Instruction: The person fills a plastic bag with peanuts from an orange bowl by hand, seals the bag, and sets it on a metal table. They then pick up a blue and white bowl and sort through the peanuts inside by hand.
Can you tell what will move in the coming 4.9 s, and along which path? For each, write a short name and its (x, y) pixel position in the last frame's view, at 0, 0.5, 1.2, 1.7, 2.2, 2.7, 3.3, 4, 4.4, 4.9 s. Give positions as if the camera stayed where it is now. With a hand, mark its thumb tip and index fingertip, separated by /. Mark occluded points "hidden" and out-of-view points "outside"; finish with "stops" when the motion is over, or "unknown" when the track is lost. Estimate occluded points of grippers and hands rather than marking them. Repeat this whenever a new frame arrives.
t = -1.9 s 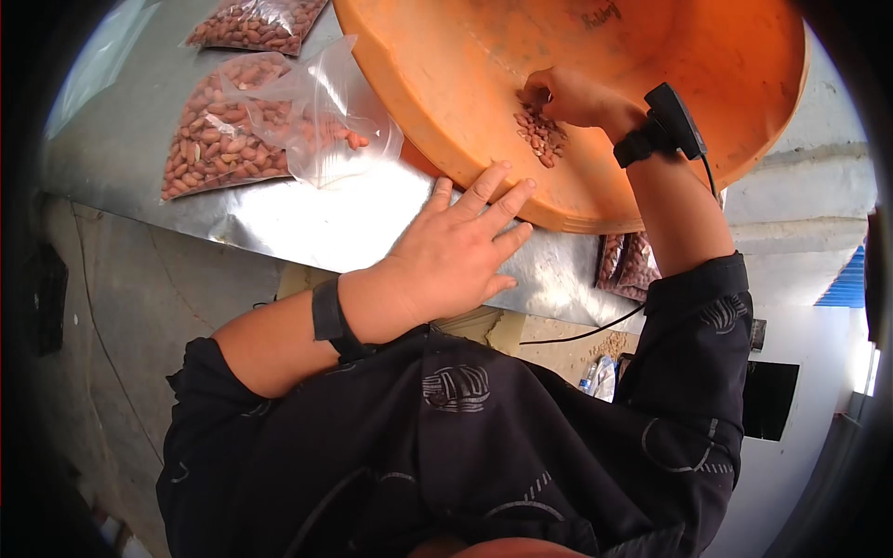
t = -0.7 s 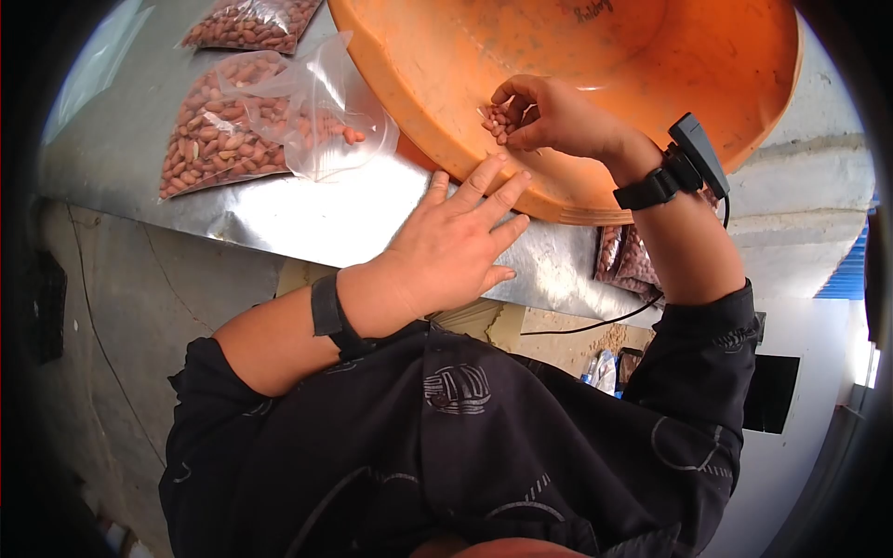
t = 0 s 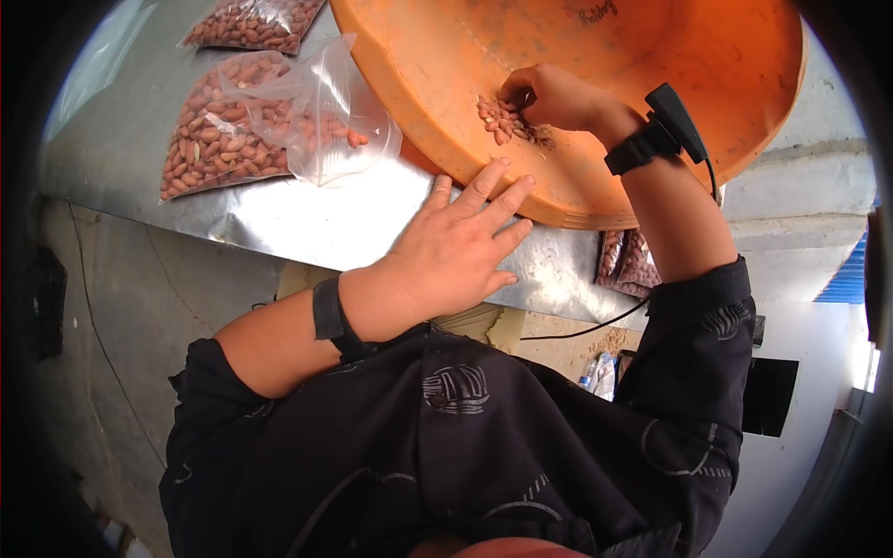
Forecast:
large orange plastic bowl: (580, 75) (582, 73) (578, 66) (581, 67) (580, 64) (580, 44) (583, 64) (578, 69) stops
handful of red peanuts: (505, 119) (490, 111) (495, 100) (608, 84) (544, 130) (319, 68) hidden hidden hidden hidden
right hand: (526, 112)/(507, 100) (473, 108)/(482, 96) (485, 95)/(497, 97) (610, 58)/(605, 70) (528, 92)/(518, 95) (324, 92)/(326, 82) (420, 57)/(394, 59) (532, 95)/(511, 81) (490, 100)/(493, 97) (545, 137)/(538, 125)

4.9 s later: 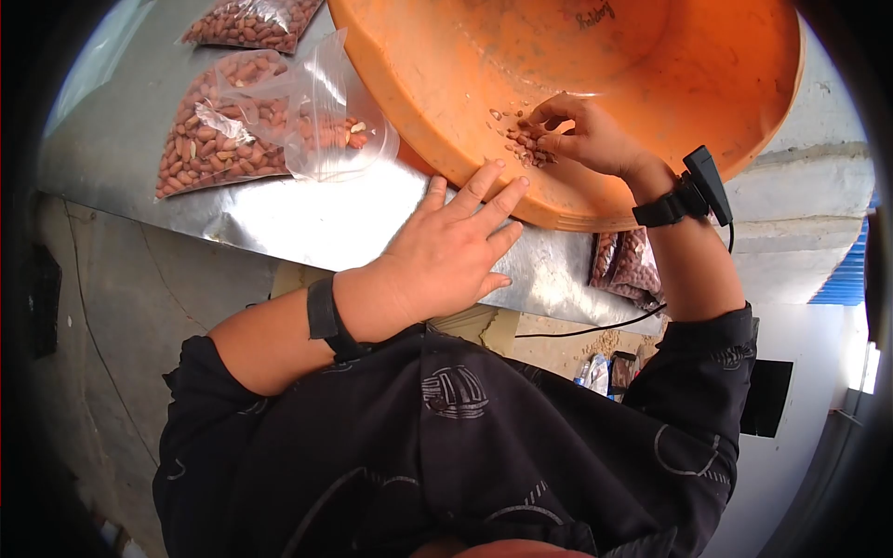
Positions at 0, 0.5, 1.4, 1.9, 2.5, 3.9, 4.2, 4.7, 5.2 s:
right hand: (540, 139)/(534, 127) (545, 116)/(538, 104) (534, 100)/(510, 90) (530, 116)/(510, 105) (514, 92)/(497, 86) (555, 128)/(541, 124) (530, 95)/(518, 92) (510, 102)/(495, 97) (498, 134)/(492, 117)

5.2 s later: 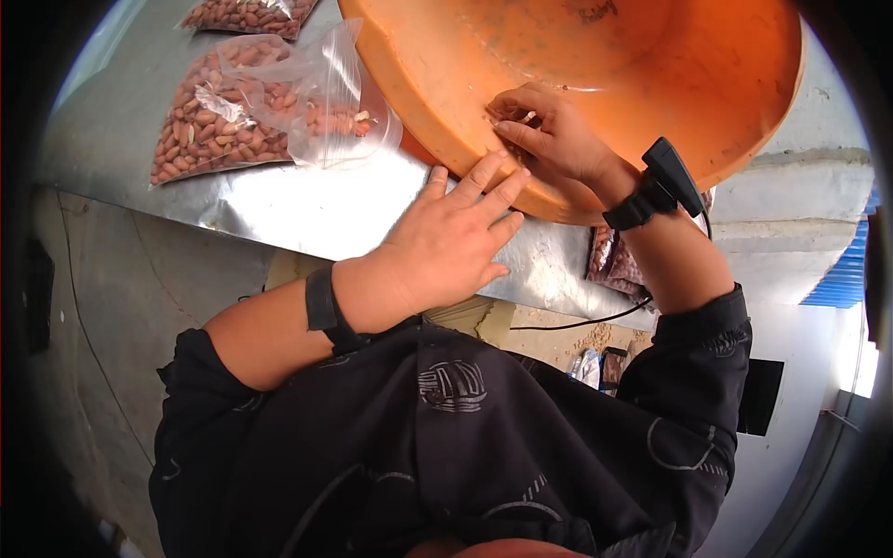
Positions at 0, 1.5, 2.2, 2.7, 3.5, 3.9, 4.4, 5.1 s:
right hand: (501, 125)/(494, 108) (539, 99)/(548, 129) (565, 93)/(563, 91) (378, 73)/(361, 63) (523, 86)/(510, 64) (500, 92)/(494, 81) (500, 91)/(502, 87) (502, 91)/(503, 87)

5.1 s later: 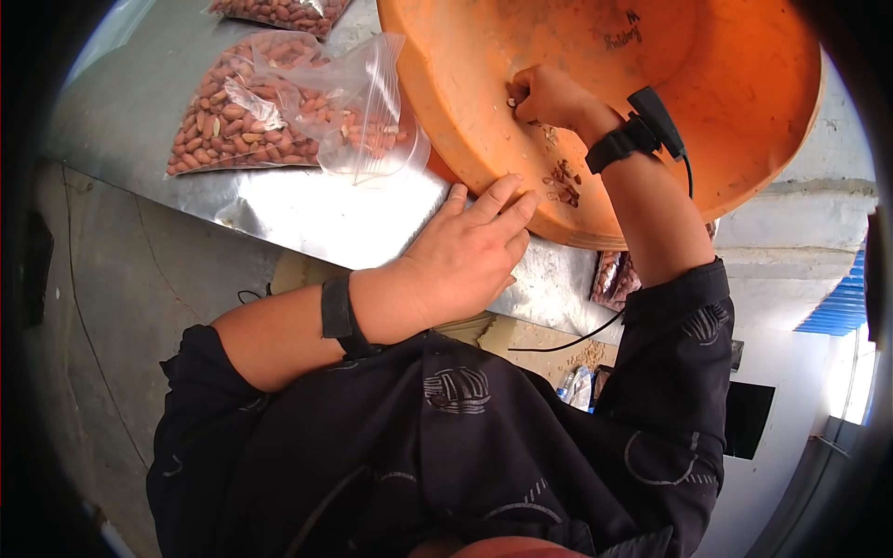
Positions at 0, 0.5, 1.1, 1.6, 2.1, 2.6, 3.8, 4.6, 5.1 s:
large orange plastic bowl: hidden (609, 87) (610, 79) (609, 89) (604, 99) (604, 112) (607, 118) (583, 93) (562, 74)
handful of peanut bits and skins: (564, 184) (564, 184) (564, 184) (564, 184) (564, 184) (562, 186) hidden (575, 193) (533, 164)
right hand: (525, 111)/(526, 107) (531, 90)/(540, 87) (428, 82)/(431, 67) (512, 100)/(511, 99) (548, 116)/(541, 111) (589, 185)/(571, 169) (551, 189)/(560, 198) (612, 114)/(588, 141) (605, 105)/(591, 128)

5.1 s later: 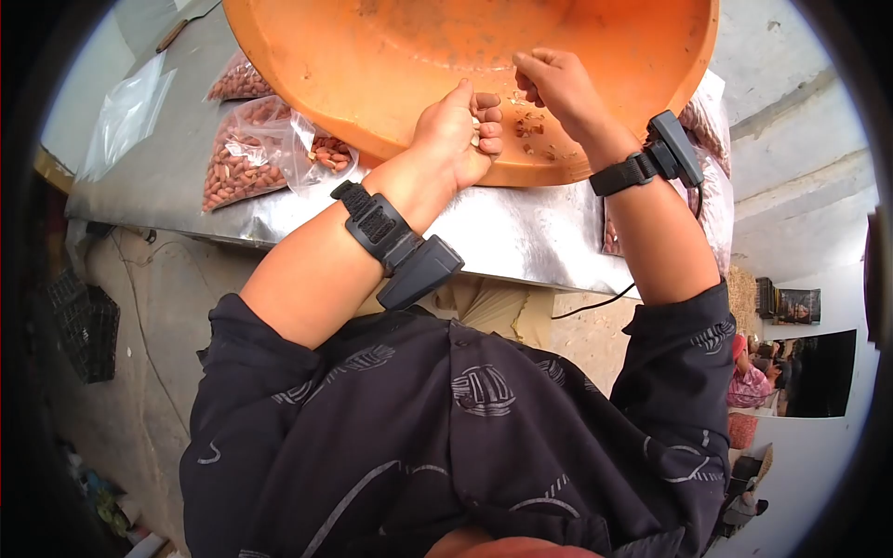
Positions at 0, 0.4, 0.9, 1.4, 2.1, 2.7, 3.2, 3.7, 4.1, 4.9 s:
large orange plastic bowl: (474, 49) (500, 58) (519, 49) (525, 54) stops
handful of peanut bits and skins: (476, 131) (469, 115) (459, 137) (481, 211) (476, 207) (478, 209) (482, 198) stops
left hand: (462, 83)/(491, 99) (466, 66)/(486, 90) (455, 89)/(473, 112) (486, 151)/(495, 185) (465, 153)/(501, 181) (470, 160)/(501, 183) (463, 159)/(494, 183) (470, 159)/(495, 180) (476, 161)/(493, 180) (482, 169)/(496, 180)
right hand: (515, 55)/(517, 81) (531, 121)/(530, 119) (500, 129)/(501, 128) (500, 121)/(507, 124) (523, 146)/(513, 142) (518, 153)/(501, 143) (529, 130)/(511, 123) (502, 175)/(491, 167) (508, 148)/(506, 146) (501, 82)/(477, 75)

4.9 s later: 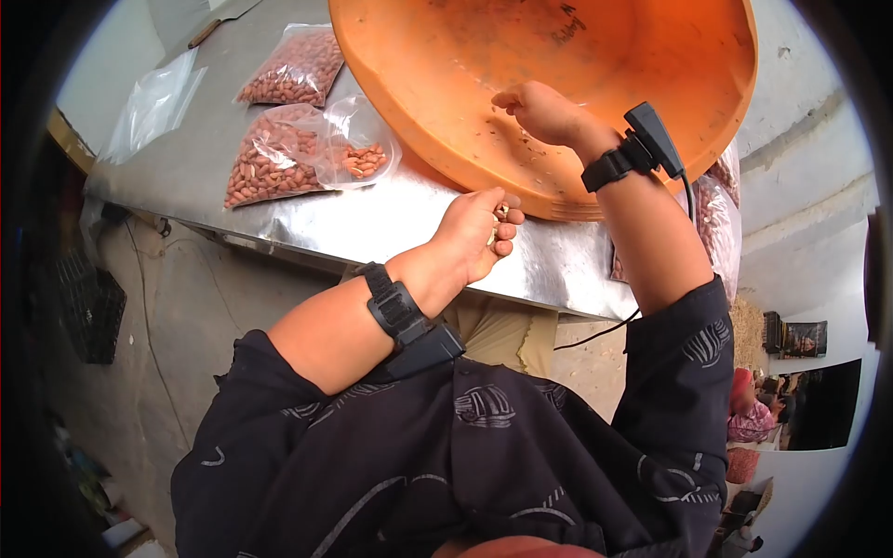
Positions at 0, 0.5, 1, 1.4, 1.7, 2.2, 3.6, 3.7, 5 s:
large orange plastic bowl: (547, 73) (547, 73) (547, 73) (547, 73) (554, 75) (542, 50) (609, 406) (587, 409) (596, 418)
left hand: (499, 190)/(512, 202) (499, 193)/(515, 203) (478, 175)/(508, 190) (500, 184)/(502, 204) (513, 190)/(508, 225) (486, 215)/(464, 238) (484, 199)/(471, 233) (486, 199)/(473, 230) (482, 209)/(467, 238)
right hand: (521, 108)/(499, 100) (509, 117)/(484, 118) (512, 201)/(491, 202) (590, 193)/(572, 158) (570, 200)/(568, 170) (597, 134)/(595, 126) (599, 441)/(597, 433) (579, 438)/(576, 432) (565, 392)/(572, 385)

